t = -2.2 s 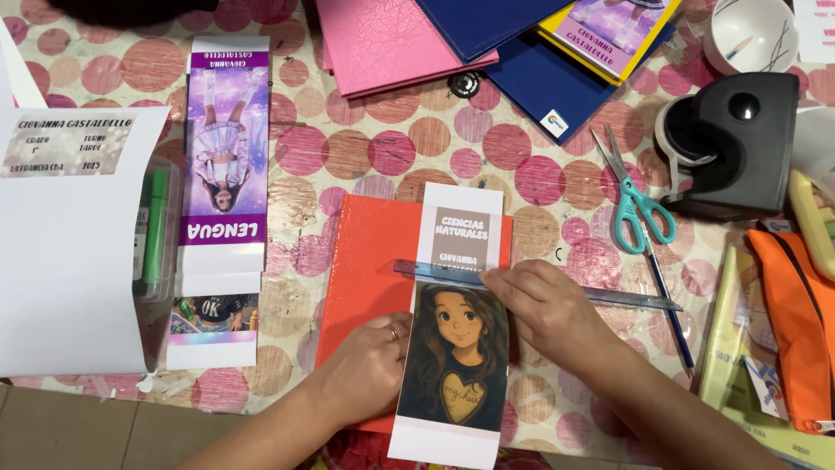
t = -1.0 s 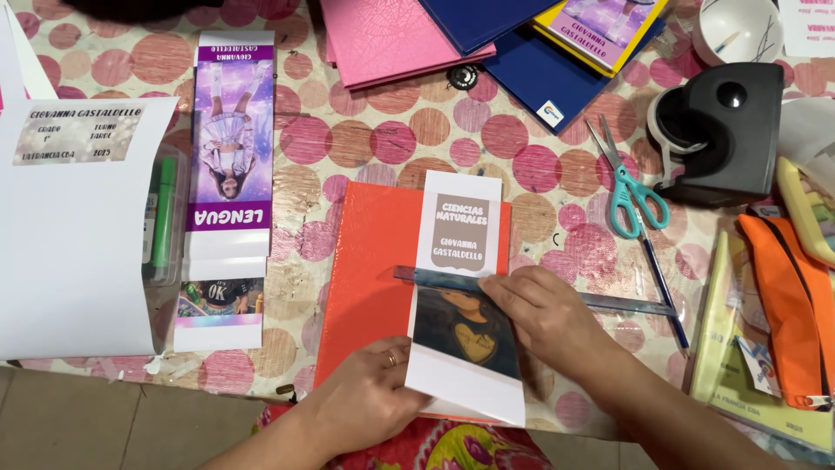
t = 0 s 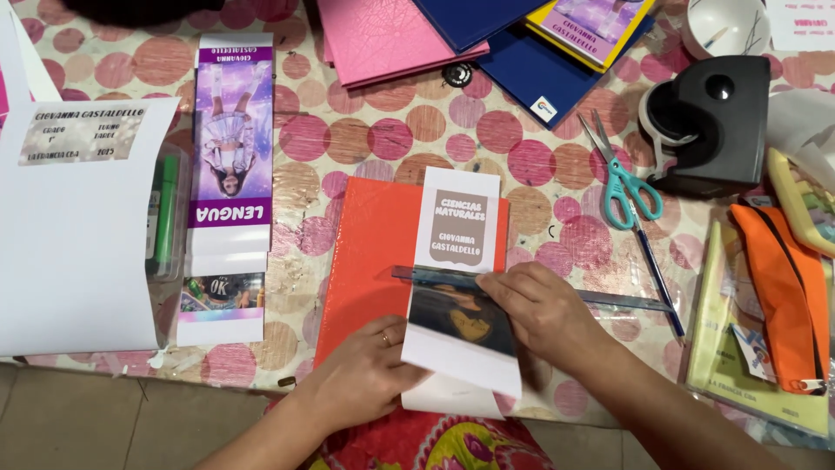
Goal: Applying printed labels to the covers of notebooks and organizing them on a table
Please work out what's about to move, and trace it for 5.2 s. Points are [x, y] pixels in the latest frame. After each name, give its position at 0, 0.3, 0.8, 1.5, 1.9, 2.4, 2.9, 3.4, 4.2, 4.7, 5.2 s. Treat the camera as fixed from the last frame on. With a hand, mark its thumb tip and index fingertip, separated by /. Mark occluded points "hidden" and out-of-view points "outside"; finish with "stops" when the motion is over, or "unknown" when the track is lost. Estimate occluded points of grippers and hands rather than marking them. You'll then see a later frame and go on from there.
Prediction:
blue transparent ruler: [532, 289] [531, 292] [529, 304] [527, 313] [525, 322] [524, 335] [526, 339] [524, 345] [524, 366] [523, 381] [520, 397]
white label backing paper: [451, 396] [450, 398] [448, 400] [447, 412] [442, 424] [436, 440] [439, 430] [432, 449] outside outside outside
left hand: [413, 369]/[425, 370] [417, 370]/[441, 362] [424, 394]/[440, 384] [424, 382]/[439, 377] [425, 404]/[440, 398] [418, 426]/[438, 419] [419, 395]/[444, 385] [417, 435]/[438, 426] outside outside outside
right hand: [499, 296]/[481, 278] [498, 299]/[482, 281] [495, 308]/[478, 294] [498, 314]/[477, 299] [494, 324]/[475, 310] [497, 336]/[474, 322] [495, 341]/[474, 324] [509, 343]/[473, 332] [508, 366]/[471, 352] [500, 382]/[470, 367] [500, 395]/[469, 382]

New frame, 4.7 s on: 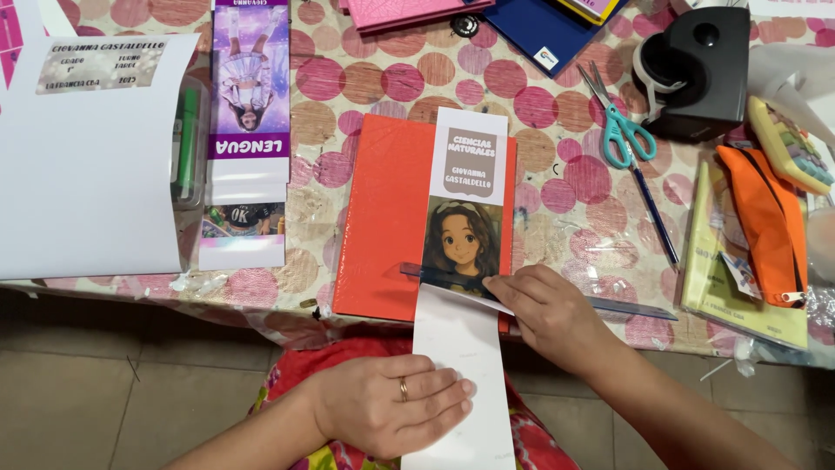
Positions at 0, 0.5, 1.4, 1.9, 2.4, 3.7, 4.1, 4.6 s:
blue transparent ruler: [538, 292] [536, 304] [538, 336] [573, 272] [602, 219] hidden hidden hidden
white label backing paper: [459, 385] [462, 410] outside outside [261, 416] [583, 124] stops
left hand: [444, 419]/[465, 405] outside/[468, 456] outside outside outside [442, 138]/[422, 119] [437, 120]/[414, 89] [436, 119]/[443, 115]
right hand: [515, 298]/[487, 282] [516, 307]/[488, 294] [516, 339]/[488, 325] [522, 364]/[482, 349] [606, 227]/[601, 216] [511, 141]/[520, 121] [498, 116]/[512, 86] [482, 118]/[470, 100]

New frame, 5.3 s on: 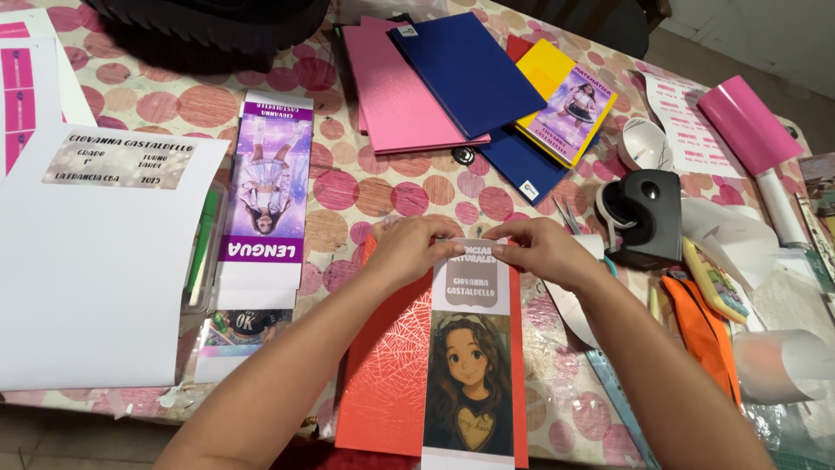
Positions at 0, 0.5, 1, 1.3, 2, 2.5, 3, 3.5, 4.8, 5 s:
left hand: [460, 250]/[459, 241] [466, 251]/[454, 250] [474, 258]/[475, 260] [464, 257]/[445, 263] [458, 252]/[449, 258] [488, 284]/[481, 276] [435, 272]/[438, 227] [459, 456]/[482, 398] [465, 452]/[479, 416] outside/[487, 447]
right hand: [496, 250]/[489, 236] [496, 255]/[494, 248] [494, 251]/[484, 254] [495, 259]/[489, 261] [496, 260]/[487, 260] [496, 254]/[487, 254] [509, 258]/[509, 220] [489, 435]/[486, 413] [479, 465]/[485, 418] [481, 464]/[487, 419]

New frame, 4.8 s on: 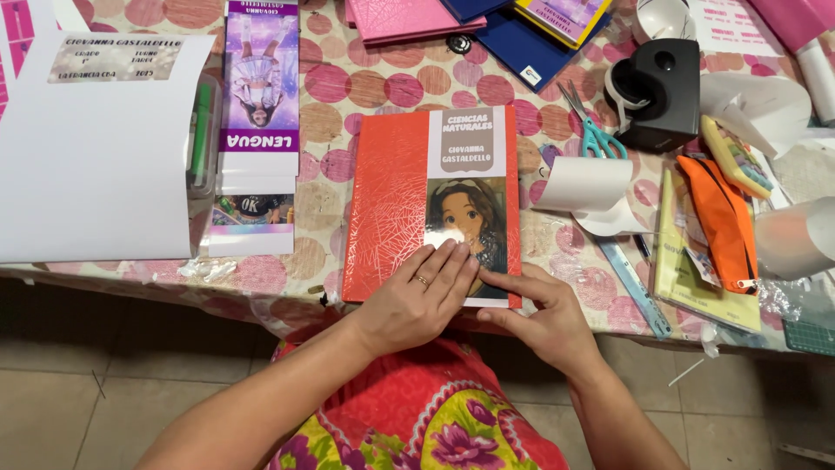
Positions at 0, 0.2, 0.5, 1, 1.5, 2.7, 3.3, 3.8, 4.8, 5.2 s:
orange-red notebook: [433, 206] [433, 206] [435, 205] [433, 210] [436, 210] [390, 218] [400, 221] [402, 223] stops
left hand: [464, 297]/[476, 264] [463, 315]/[483, 287] [461, 309]/[475, 286] [428, 300]/[430, 284] [432, 296]/[444, 279] [280, 245]/[276, 245] [279, 245]/[283, 254] [287, 243]/[288, 254] [299, 256]/[305, 262] [309, 266]/[306, 257]
right hand: [480, 316]/[483, 272] [482, 314]/[486, 273] [482, 317]/[486, 275] [482, 319]/[486, 277] [483, 316]/[485, 277] [268, 270]/[214, 155] [258, 265]/[262, 197] [252, 257]/[253, 200] [272, 257]/[267, 188] [281, 252]/[273, 198]

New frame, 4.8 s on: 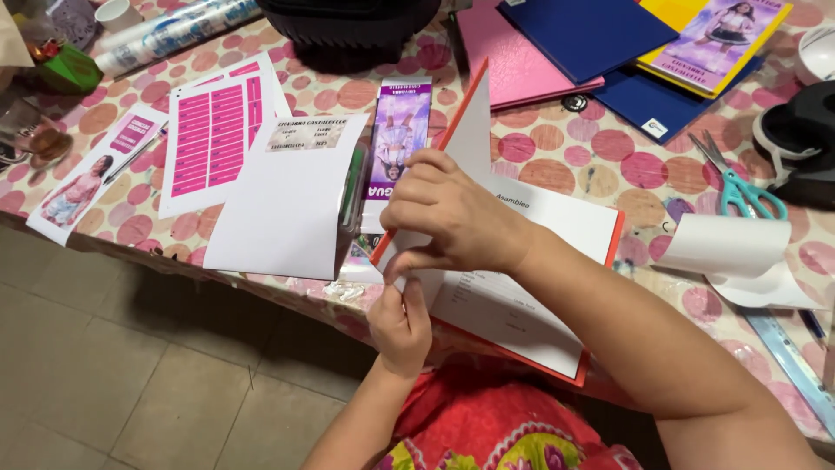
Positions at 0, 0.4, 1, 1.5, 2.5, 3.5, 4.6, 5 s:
orange-red notebook: [496, 258] [501, 259] [503, 273] [542, 266] [641, 160] outside stops
Ciencias Naturales label: hidden hidden hidden [566, 279] [666, 190] hidden [700, 21] [700, 21]
purple Lengua label: [398, 141] [398, 141] [398, 141] [398, 141] [398, 141] [398, 141] [415, 130] [430, 89]
left hand: [408, 285]/[412, 291] [415, 295]/[414, 287] [426, 300]/[420, 292] [502, 368]/[513, 312] [489, 225]/[495, 196] [492, 273]/[518, 265] [384, 276]/[389, 266] [348, 255]/[364, 228]
right hand: [385, 278]/[387, 226] [392, 276]/[391, 234] [411, 319]/[374, 234] [643, 259]/[654, 222] [726, 244]/[734, 220] [586, 88]/[603, 56] [408, 104]/[437, 56] [501, 61]/[435, 60]

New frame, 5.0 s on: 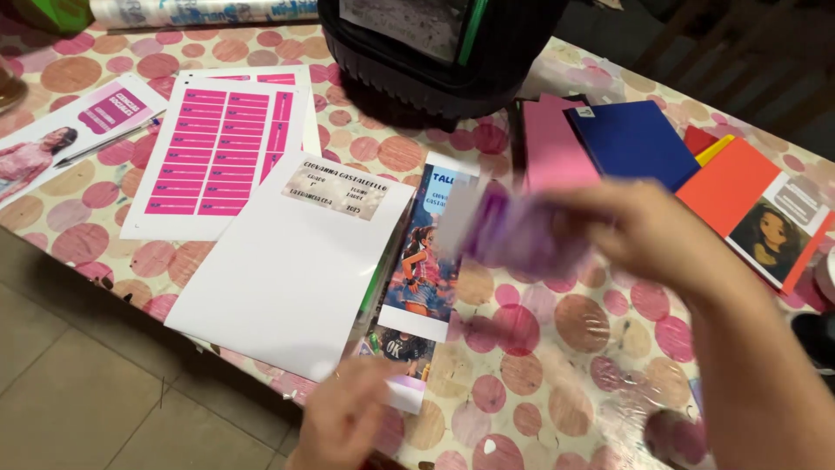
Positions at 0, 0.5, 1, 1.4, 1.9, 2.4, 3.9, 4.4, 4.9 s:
purple Lengua label: [522, 232] [461, 409] [492, 382] [458, 370] [484, 374] [471, 372] [494, 394] [479, 386] [384, 350]
blue Taller label: [431, 248] [431, 248] [431, 248] [431, 240] [590, 174] [583, 173] [453, 236] stops
pink notebook: [556, 146] [556, 146] [556, 146] [556, 146] [556, 146] [556, 146] [564, 163] [710, 134] [540, 421]
left hand: [372, 396]/[400, 368] [457, 353]/[475, 349] [475, 396]/[482, 345] [437, 391]/[441, 341] [450, 410]/[460, 363] [445, 393]/[452, 349] [443, 429]/[457, 382] [438, 424]/[453, 373] [359, 396]/[352, 327]
right hand: [610, 233]/[532, 198] [457, 380]/[436, 377] [496, 216]/[495, 186] [433, 198]/[477, 165] [656, 130]/[668, 141] [644, 165]/[672, 154] [545, 224]/[544, 181] [834, 124]/outside outside

